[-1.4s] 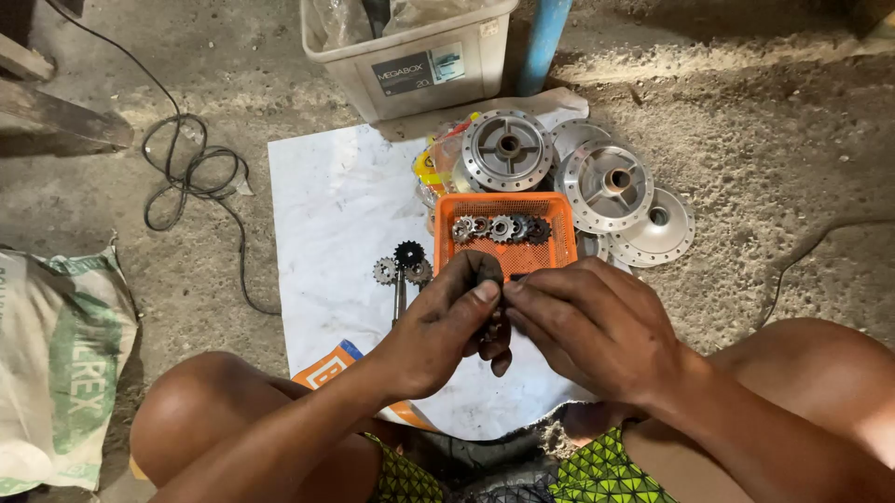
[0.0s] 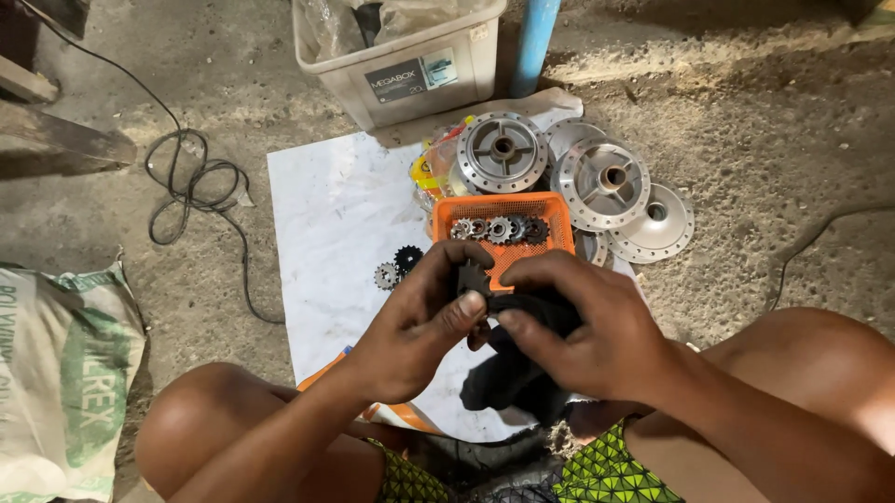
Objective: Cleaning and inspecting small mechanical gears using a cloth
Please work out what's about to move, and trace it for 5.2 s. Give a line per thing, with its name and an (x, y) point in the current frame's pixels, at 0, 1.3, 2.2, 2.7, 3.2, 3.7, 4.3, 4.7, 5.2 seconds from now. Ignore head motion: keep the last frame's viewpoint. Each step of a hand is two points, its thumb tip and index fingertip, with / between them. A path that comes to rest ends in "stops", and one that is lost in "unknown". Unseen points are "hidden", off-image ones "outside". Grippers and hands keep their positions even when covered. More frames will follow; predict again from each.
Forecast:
small dark metal gear: (474, 288) (486, 309) (473, 305) (489, 305) (475, 294) (479, 303) (481, 297) (488, 305) (491, 306)
black cloth: (520, 366) (571, 238) (568, 305) (524, 352) (556, 324) (497, 365) (517, 375) (544, 366) (533, 362)
left hand: (479, 301)/(492, 264) (480, 287)/(495, 274) (490, 352)/(489, 286) (502, 346)/(508, 284) (493, 315)/(494, 284) (482, 297)/(493, 284) (498, 313)/(497, 293) (489, 302)/(498, 287) (487, 283)/(497, 276)
right hand: (514, 321)/(515, 279) (509, 296)/(513, 285) (550, 314)/(535, 295) (530, 316)/(517, 300) (514, 331)/(502, 311) (510, 317)/(505, 296) (511, 310)/(523, 344) (527, 320)/(513, 298) (517, 284)/(510, 270)

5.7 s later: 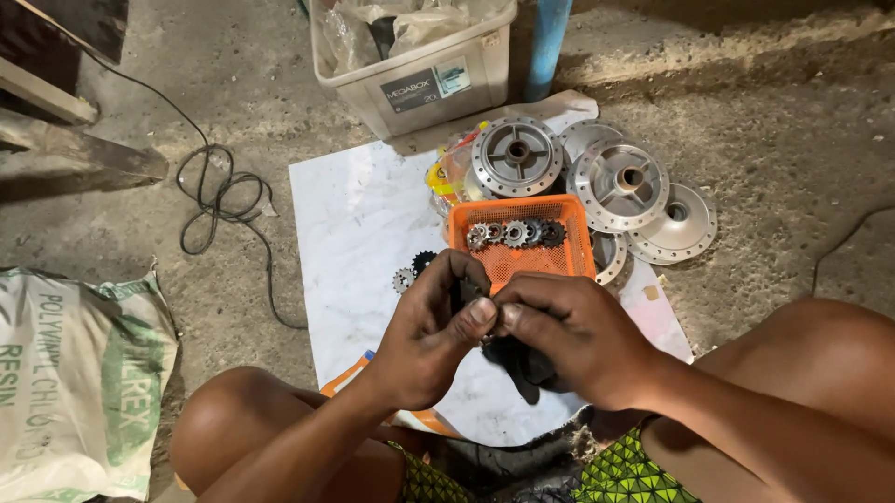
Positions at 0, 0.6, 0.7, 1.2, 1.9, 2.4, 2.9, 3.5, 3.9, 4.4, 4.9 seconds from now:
small dark metal gear: (475, 303) (484, 313) (487, 315) (498, 310) (481, 305) (479, 316) (460, 292) (475, 288) (480, 300) stops
black cloth: (520, 363) (563, 380) (555, 340) (536, 329) (513, 340) (504, 364) (505, 333) (500, 352) (511, 337) (531, 384) (575, 250)
left hand: (490, 307)/(490, 298) (511, 353)/(491, 284) (512, 353)/(499, 287) (520, 346)/(517, 283) (485, 311)/(495, 257) (474, 281)/(497, 285) (481, 305)/(475, 245) (478, 299)/(484, 289) (484, 307)/(488, 287) (496, 330)/(495, 296) (474, 279)/(491, 292)
right hand: (509, 321)/(499, 338) (569, 308)/(547, 301) (548, 316)/(538, 301) (536, 314)/(523, 293) (505, 327)/(503, 306) (503, 318)/(492, 311) (499, 349)/(492, 295) (511, 324)/(498, 294) (517, 308)/(504, 292) (519, 330)/(520, 351) (513, 306)/(501, 294)

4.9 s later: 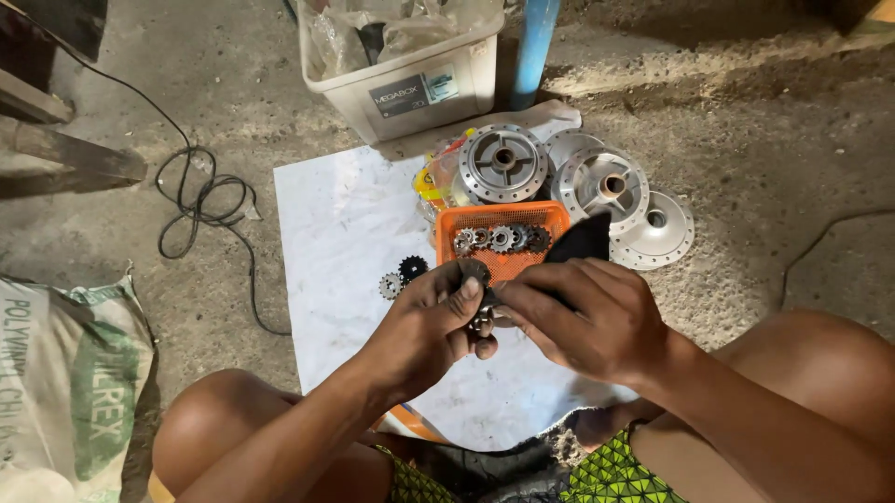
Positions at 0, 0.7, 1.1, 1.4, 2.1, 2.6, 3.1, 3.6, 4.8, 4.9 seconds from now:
small dark metal gear: (478, 298) (468, 280) (480, 300) (479, 294) (477, 297) (488, 296) (475, 289) (468, 290) (482, 311) (484, 307)
black cloth: (579, 246) (507, 404) (541, 242) (499, 337) (527, 376) (547, 296) (499, 350) (491, 346) (552, 251) (526, 272)
left hand: (477, 274)/(493, 287) (478, 278)/(487, 282) (479, 272)/(494, 288) (476, 267)/(491, 277) (486, 301)/(497, 276) (482, 293)/(503, 265) (487, 309)/(496, 262) (469, 288)/(483, 263) (482, 284)/(492, 288) (487, 290)/(495, 287)
right hand: (516, 301)/(505, 289) (516, 311)/(499, 285) (517, 312)/(503, 299) (516, 289)/(505, 283) (541, 291)/(525, 321) (525, 297)/(526, 281) (505, 311)/(506, 308) (502, 307)/(494, 288) (509, 306)/(509, 293) (514, 303)/(514, 291)

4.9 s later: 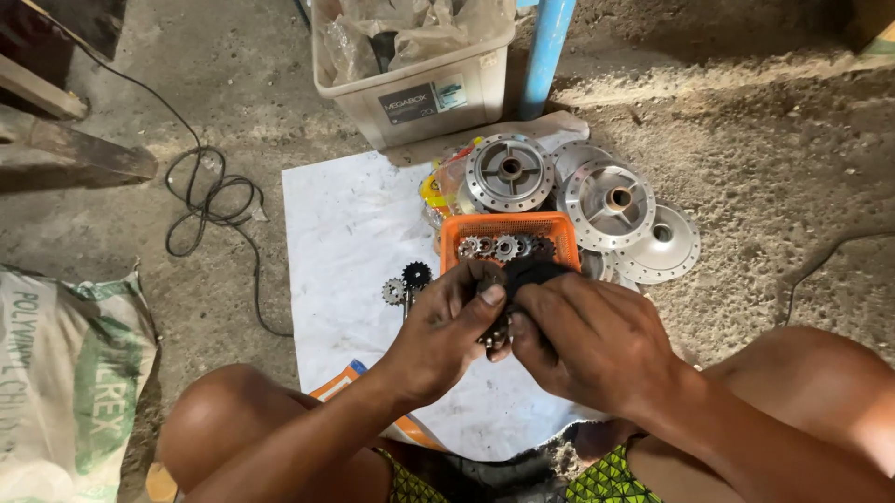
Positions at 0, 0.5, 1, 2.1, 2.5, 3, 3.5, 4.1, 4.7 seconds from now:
small dark metal gear: (494, 310) (502, 319) (489, 311) (474, 295) (478, 300) (487, 301) (493, 306) (487, 311) (486, 311)
black cloth: (537, 277) (549, 428) (547, 292) (509, 346) (511, 384) (514, 394) (544, 264) (560, 425) (509, 330)
left hand: (498, 294)/(506, 291) (513, 346)/(512, 305) (497, 331)/(503, 291) (478, 312)/(489, 282) (494, 312)/(498, 295) (497, 305)/(502, 290) (510, 305)/(514, 291) (502, 329)/(497, 310) (488, 293)/(504, 285)
right hand: (524, 308)/(525, 295) (539, 335)/(544, 364) (554, 320)/(542, 289) (499, 332)/(487, 297) (504, 314)/(503, 303) (527, 318)/(516, 313) (520, 314)/(522, 304) (526, 338)/(517, 311) (520, 314)/(520, 293)

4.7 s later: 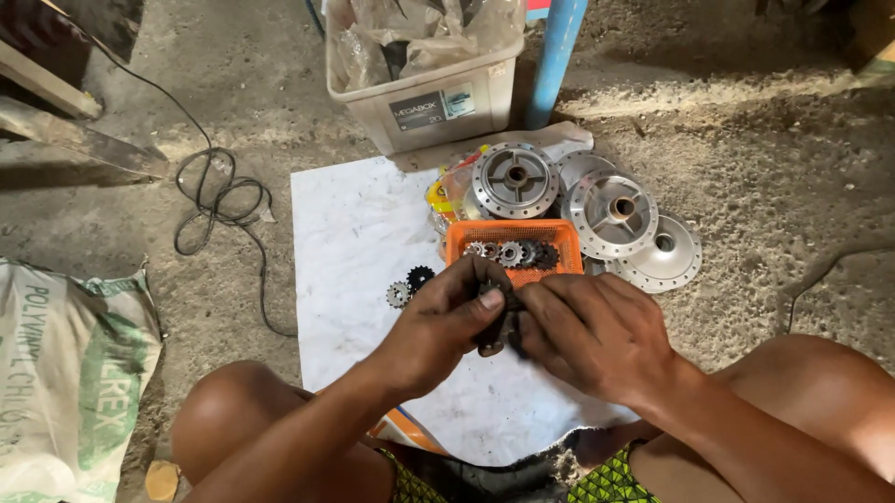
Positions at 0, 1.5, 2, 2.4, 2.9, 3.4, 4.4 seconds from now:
small dark metal gear: (492, 312) (494, 312) (488, 314) (498, 322) (490, 325) (480, 274) (468, 304)
black cloth: (515, 330) (526, 359) (516, 361) (532, 370) (550, 390) (507, 330) (494, 361)
left hand: (495, 293)/(510, 286) (498, 320)/(512, 292) (497, 324)/(505, 299) (509, 344)/(510, 316) (495, 345)/(490, 294) (481, 263)/(477, 240) (470, 303)/(477, 273)
right hand: (526, 314)/(526, 294) (542, 327)/(526, 306) (524, 328)/(526, 310) (530, 347)/(539, 358) (547, 331)/(532, 285) (515, 282)/(518, 265) (495, 326)/(494, 304)

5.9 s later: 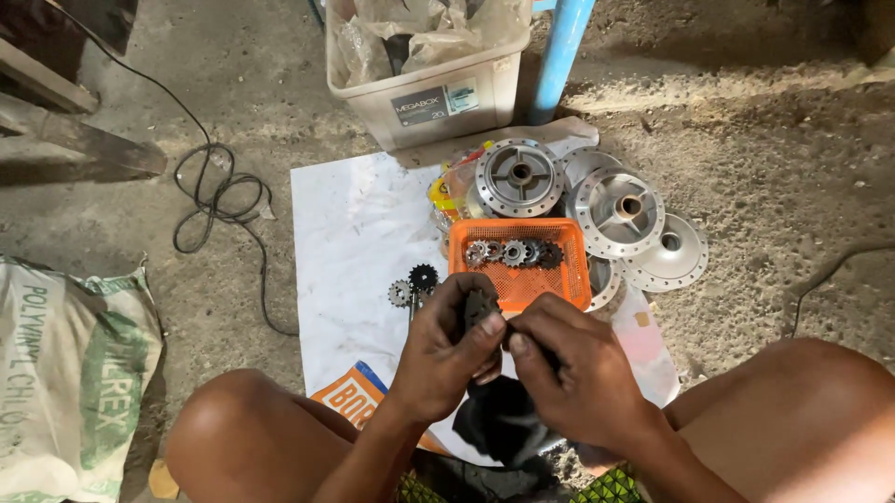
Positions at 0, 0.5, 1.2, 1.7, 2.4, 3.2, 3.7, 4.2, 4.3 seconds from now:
small dark metal gear: (478, 313) (485, 319) (480, 309) (481, 321) (493, 327) (488, 320) (489, 331) (495, 344) (496, 343)
black cloth: (503, 416) (545, 407) (518, 379) (549, 376) (557, 342) (518, 356) (533, 363) (541, 375) (539, 375)
left hand: (496, 322)/(501, 296) (500, 323)/(503, 309) (492, 307)/(497, 297) (482, 327)/(495, 290) (496, 341)/(509, 297) (492, 321)/(503, 299) (498, 344)/(501, 308) (517, 364)/(506, 329) (519, 362)/(508, 329)
right hand: (518, 343)/(512, 341) (523, 370)/(523, 314) (521, 337)/(514, 323) (567, 324)/(553, 292) (545, 334)/(556, 309) (522, 345)/(510, 332) (524, 350)/(514, 336) (535, 364)/(521, 354) (539, 359)/(523, 351)

